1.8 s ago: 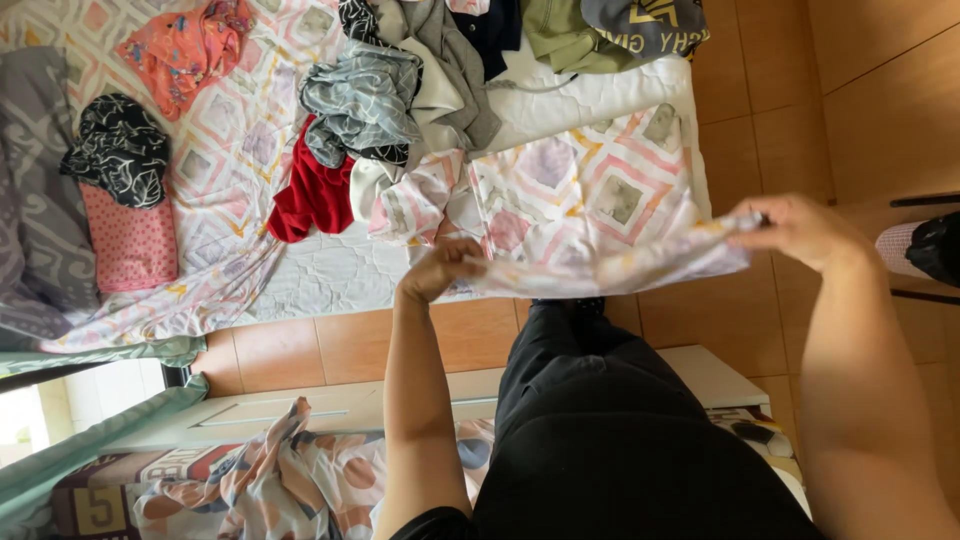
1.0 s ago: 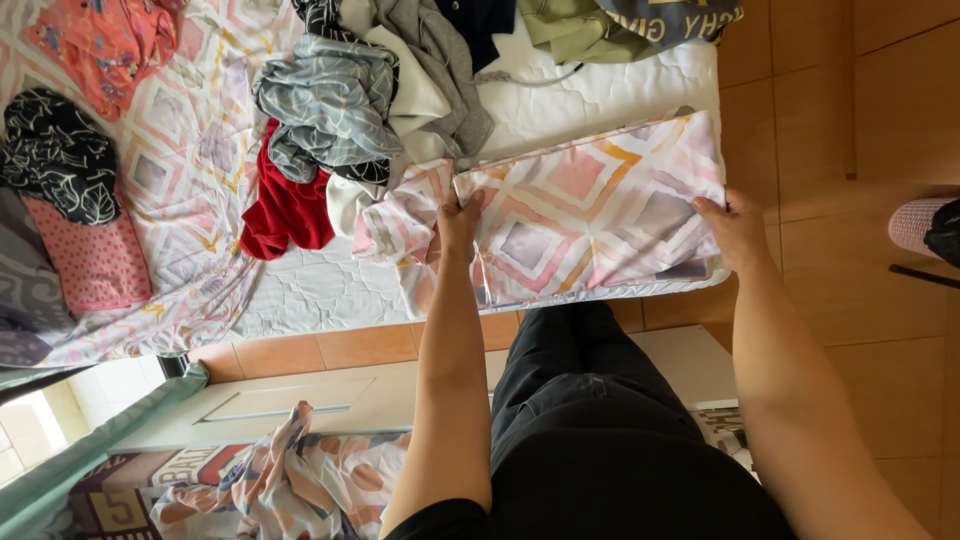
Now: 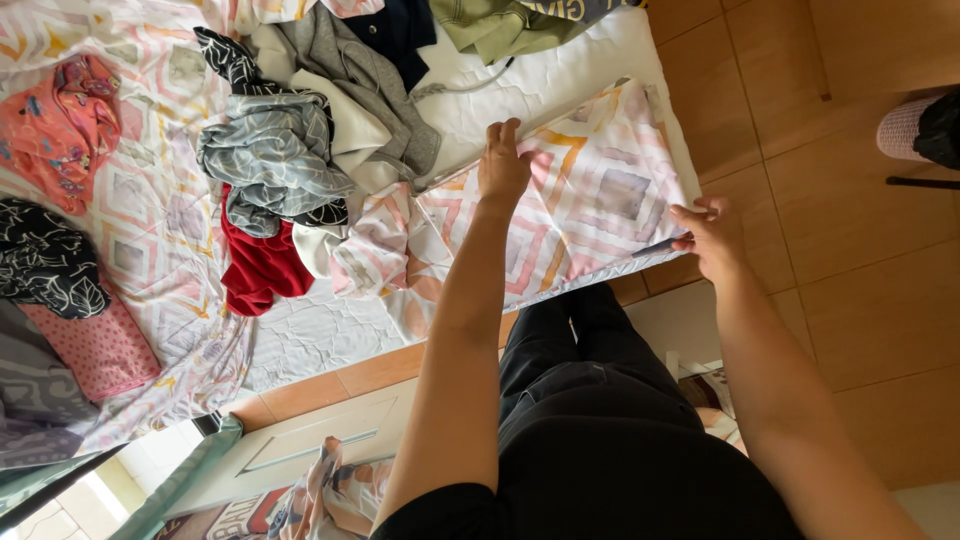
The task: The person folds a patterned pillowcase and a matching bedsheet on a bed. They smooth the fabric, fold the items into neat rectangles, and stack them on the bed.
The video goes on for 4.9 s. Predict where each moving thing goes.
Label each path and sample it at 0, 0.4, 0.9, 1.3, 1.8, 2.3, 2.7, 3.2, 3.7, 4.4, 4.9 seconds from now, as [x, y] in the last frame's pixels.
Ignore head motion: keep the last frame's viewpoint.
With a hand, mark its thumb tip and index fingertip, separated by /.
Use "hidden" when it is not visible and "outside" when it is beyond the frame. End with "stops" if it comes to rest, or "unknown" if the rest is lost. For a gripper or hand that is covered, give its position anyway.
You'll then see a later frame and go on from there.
pink diamond-patterned pillowcase: [562, 195] [563, 192] [586, 181] [641, 169] [586, 121] [583, 229] [595, 235] [579, 226] [574, 249] [536, 235] [538, 261]
pink diamond-patterned pillowcase: [372, 243] [372, 243] [372, 243] [372, 243] [372, 243] [372, 243] [372, 243] [372, 243] [372, 243] [372, 243] [327, 279]
left hand: [531, 156]/[518, 126] [535, 163]/[515, 126] [515, 149]/[499, 114] [431, 163]/[519, 130] [477, 167]/[489, 167] [526, 265]/[525, 274] [526, 267]/[525, 273] [516, 271]/[504, 267] [544, 267]/[534, 251] [465, 271]/[440, 277] [324, 332]/[296, 306]
right hand: [676, 208]/[690, 213] [607, 225]/[617, 227] [596, 222]/[583, 163] [697, 189]/[660, 147] [711, 130]/[730, 85] [644, 253]/[660, 234] [654, 255]/[664, 253] [643, 210]/[659, 194] [618, 236]/[622, 215] [584, 269]/[598, 244] [518, 291]/[515, 242]

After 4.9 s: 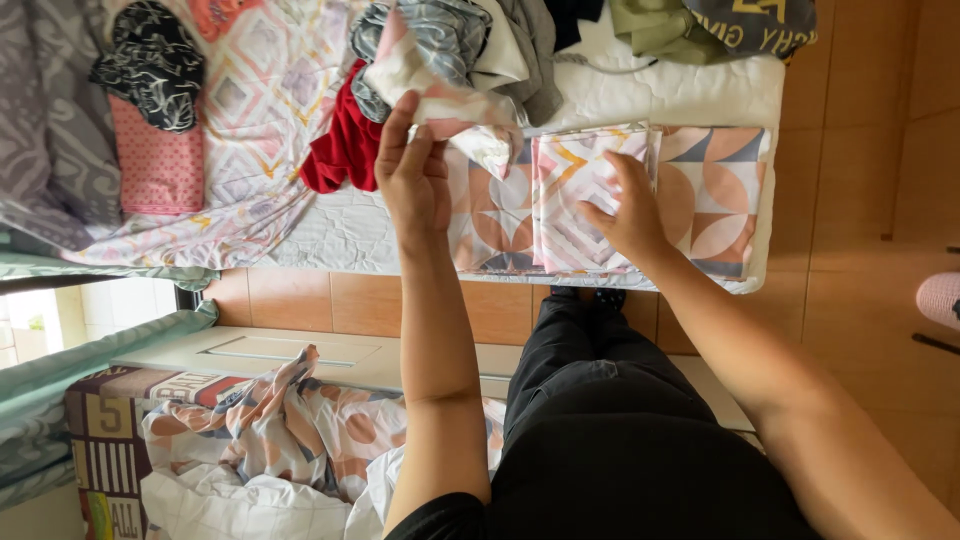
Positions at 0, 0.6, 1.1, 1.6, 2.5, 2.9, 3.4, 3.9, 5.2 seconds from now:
pink diamond-patterned pillowcase: [438, 98] [567, 136] [584, 189] [584, 191] [616, 160] [600, 243] [603, 231] [599, 222] [617, 123]
left hand: [420, 130]/[406, 98] [544, 180]/[526, 120] [595, 281]/[585, 260] [573, 226]/[535, 192] [490, 244]/[477, 241] [514, 312]/[508, 270] [517, 230]/[519, 228] [518, 214]/[507, 210] [560, 149]/[567, 133]
right hand: [583, 208]/[607, 154] [629, 131]/[613, 111] [627, 223]/[631, 208] [560, 279]/[542, 272] [738, 243]/[729, 240] [688, 319]/[682, 305] [673, 202]/[681, 193] [665, 180]/[672, 181] [667, 157]/[675, 150]

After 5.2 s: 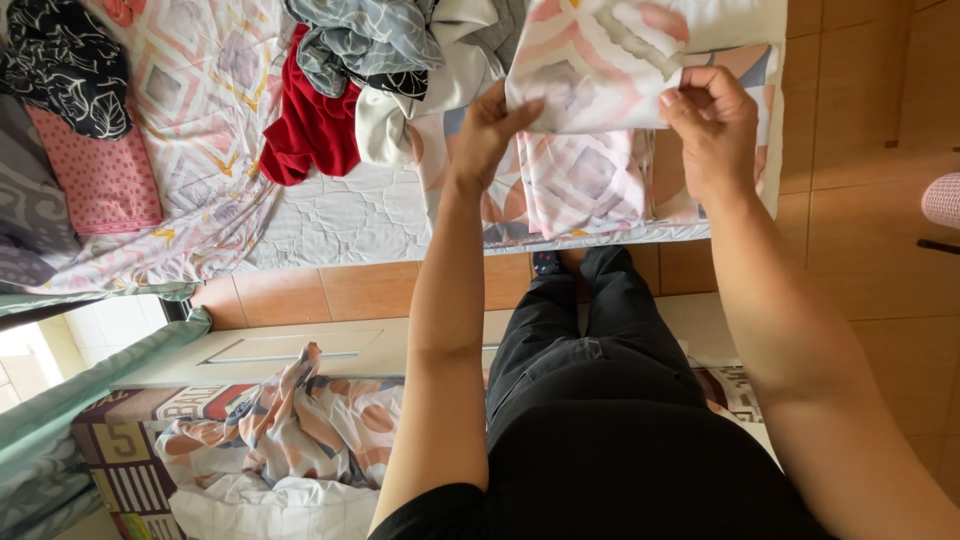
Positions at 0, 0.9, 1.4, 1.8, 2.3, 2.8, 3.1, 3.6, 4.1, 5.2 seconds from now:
pink diamond-patterned pillowcase: [597, 67] [581, 144] [577, 158] [576, 166] [563, 97] [604, 121] [588, 152] [588, 155] [583, 155] [546, 124]
left hand: [541, 111]/[545, 91] [540, 162]/[535, 150] [560, 215]/[527, 184] [547, 209]/[531, 190] [584, 135]/[552, 118] [562, 123]/[570, 109] [560, 174]/[539, 153] [571, 183]/[551, 167] [563, 182]/[538, 151] [518, 149]/[510, 117]
right hand: [663, 100]/[671, 91] [631, 147]/[631, 147] [616, 213]/[633, 185] [619, 200]/[636, 205] [600, 183]/[597, 148] [583, 245]/[559, 203] [558, 280]/[541, 247] [630, 221]/[657, 192] [628, 230]/[646, 208] [632, 228]/[646, 213]

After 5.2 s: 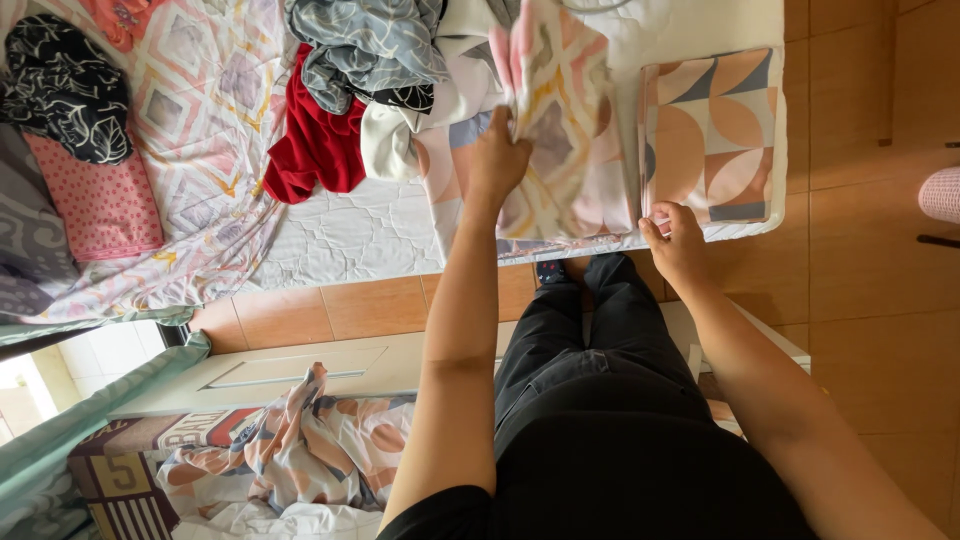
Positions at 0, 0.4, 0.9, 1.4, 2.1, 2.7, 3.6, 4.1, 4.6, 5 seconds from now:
folded pink diamond-patterned linen: hidden [554, 104] [555, 151] [546, 141] [548, 138] [557, 171] [597, 226] [853, 172] outside [882, 92]
peach and grey circle-patterned pillowcases: [710, 138] [710, 138] [710, 138] [710, 138] [710, 138] [710, 138] [710, 138] [678, 142] [728, 141] [681, 135]
left hand: [524, 145]/[516, 113] [550, 187]/[566, 143] [518, 211]/[488, 211] [505, 215]/[499, 228] [525, 206]/[502, 208] [543, 246]/[544, 239] [513, 215]/[536, 205] [638, 184]/[599, 161] [681, 174]/[670, 161] [604, 189]/[579, 151]
right hand: [639, 221]/[652, 207] [618, 206]/[618, 202] [631, 172]/[651, 155] [622, 147]/[634, 151] [614, 156]/[642, 154] [576, 198]/[587, 174] [635, 226]/[634, 196] [871, 191]/[907, 154] outside [953, 92]/[925, 41]

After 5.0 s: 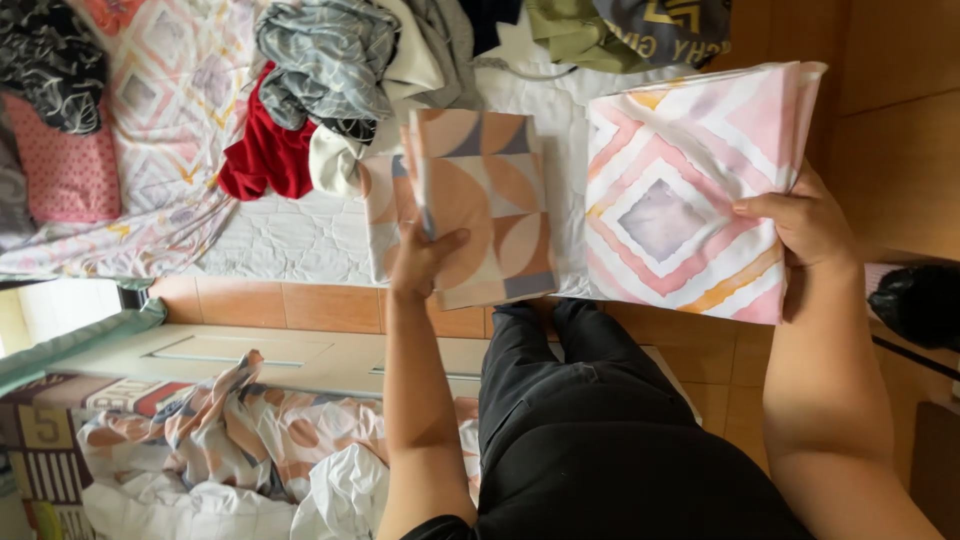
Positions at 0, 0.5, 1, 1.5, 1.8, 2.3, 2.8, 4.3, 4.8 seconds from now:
folded pink diamond-patterned linen: [693, 195] [566, 186] [510, 183] stops
peach and grey circle-patterned pillowcases: [480, 206] [392, 212] [418, 221] [393, 216] [388, 224] [412, 214] [412, 215] [404, 221] [401, 223]
left hand: [472, 237]/[460, 201] [375, 241]/[373, 213] [406, 262]/[385, 233] [303, 279]/[326, 237] [300, 209]/[300, 178] [358, 252]/[359, 243] [360, 246]/[342, 234] [356, 255]/[359, 250] [356, 251]/[354, 250]
right hand: [743, 205]/[732, 159] [604, 218]/[618, 179] [445, 228]/[436, 184] [411, 216]/[404, 182] [436, 233]/[437, 208] [443, 238]/[458, 224] [431, 244]/[444, 236] [448, 259]/[456, 259] [449, 265]/[457, 262]

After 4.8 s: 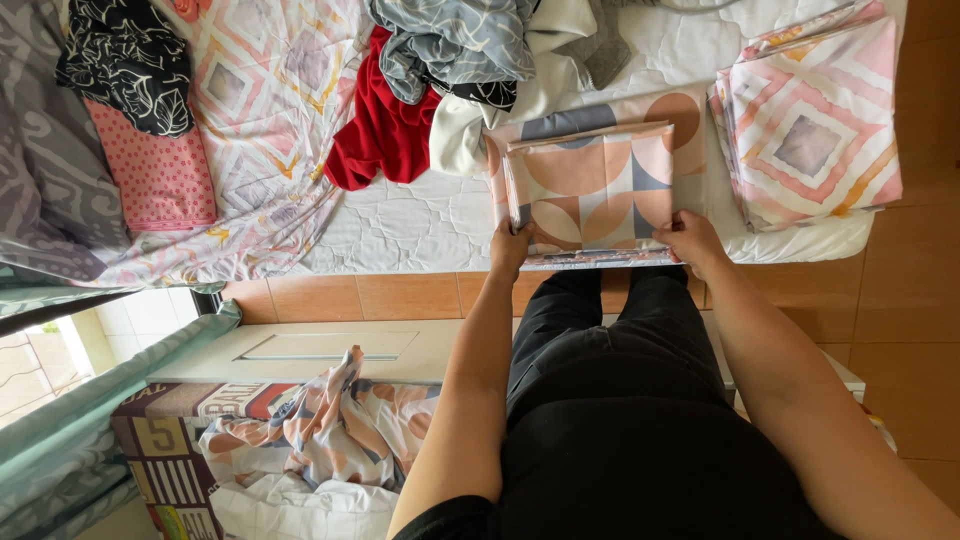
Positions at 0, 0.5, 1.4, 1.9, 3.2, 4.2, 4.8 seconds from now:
folded pink diamond-patterned linen: [810, 129] [810, 129] [810, 129] [815, 143] [925, 155] [611, 229] [580, 199]
peach and grey circle-patterned pillowcases: [590, 189] [586, 196] [586, 196] [586, 196] [592, 211] hidden hidden
peach and grey circle-patterned bedsheet: [603, 114] [603, 114] [600, 121] [709, 190] stops
left hand: [533, 225]/[524, 225] [536, 231]/[482, 209] [527, 232]/[498, 222] [657, 246]/[637, 210] [591, 261]/[567, 265] [531, 290]/[550, 276] [502, 237]/[472, 252]
right hand: [654, 232]/[661, 228] [654, 233]/[691, 204] [663, 214]/[677, 204] [806, 196]/[795, 201] [915, 173]/[929, 134] [665, 218]/[656, 191] [665, 172]/[687, 163]

